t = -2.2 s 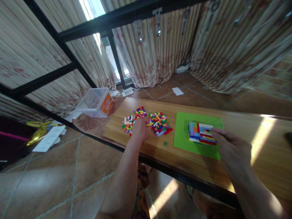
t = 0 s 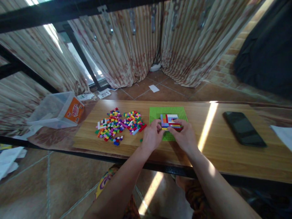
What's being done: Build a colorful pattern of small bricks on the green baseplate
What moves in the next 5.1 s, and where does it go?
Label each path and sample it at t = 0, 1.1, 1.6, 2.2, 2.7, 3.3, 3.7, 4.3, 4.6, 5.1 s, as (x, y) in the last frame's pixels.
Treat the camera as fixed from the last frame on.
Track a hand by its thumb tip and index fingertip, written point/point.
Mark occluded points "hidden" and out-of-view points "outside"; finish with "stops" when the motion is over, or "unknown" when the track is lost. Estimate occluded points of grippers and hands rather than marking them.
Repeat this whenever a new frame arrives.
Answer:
green baseplate with colorful brick structure: (169, 123) (169, 123) (169, 123) (169, 123) (169, 123) (169, 123) (169, 123) (167, 123) (172, 124) (178, 129)
long yellow brick: (165, 129) (165, 129) (165, 129) (165, 129) (165, 129) (165, 129) (165, 129) (166, 129) (172, 131) (169, 126)
left hand: (163, 132)/(163, 124) (138, 125)/(139, 125) (141, 144)/(142, 145) (161, 127)/(162, 128) (162, 126)/(164, 128) (162, 126)/(161, 126) (158, 123)/(159, 125) (160, 126)/(164, 121) (173, 134)/(169, 122) (165, 128)/(166, 120)
right hand: (169, 127)/(173, 121) (175, 124)/(176, 121) (175, 123)/(175, 122) (175, 123)/(175, 122) (176, 124)/(175, 122) (176, 125)/(174, 123) (180, 123)/(178, 120) (179, 121)/(177, 118) (183, 118)/(181, 114) (189, 117)/(184, 119)

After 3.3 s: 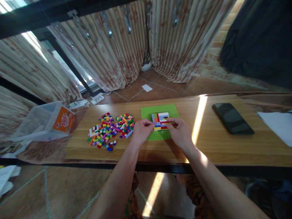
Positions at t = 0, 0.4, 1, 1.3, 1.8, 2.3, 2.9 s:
green baseplate with colorful brick structure: (160, 122) (160, 122) (160, 122) (164, 122) (171, 127) (167, 130) (165, 130)
long yellow brick: (157, 128) (157, 128) (158, 129) (165, 130) (161, 125) (154, 119) (153, 120)
left hand: (154, 126)/(154, 126) (150, 124)/(152, 125) (153, 126)/(156, 120) (165, 133)/(161, 121) (158, 128)/(158, 120) (152, 122)/(152, 117) (156, 127)/(155, 124)
right hand: (168, 124)/(166, 121) (171, 121)/(170, 118) (170, 119)/(169, 116) (174, 116)/(173, 111) (180, 114)/(176, 117) (169, 121)/(168, 121) (168, 120)/(167, 118)

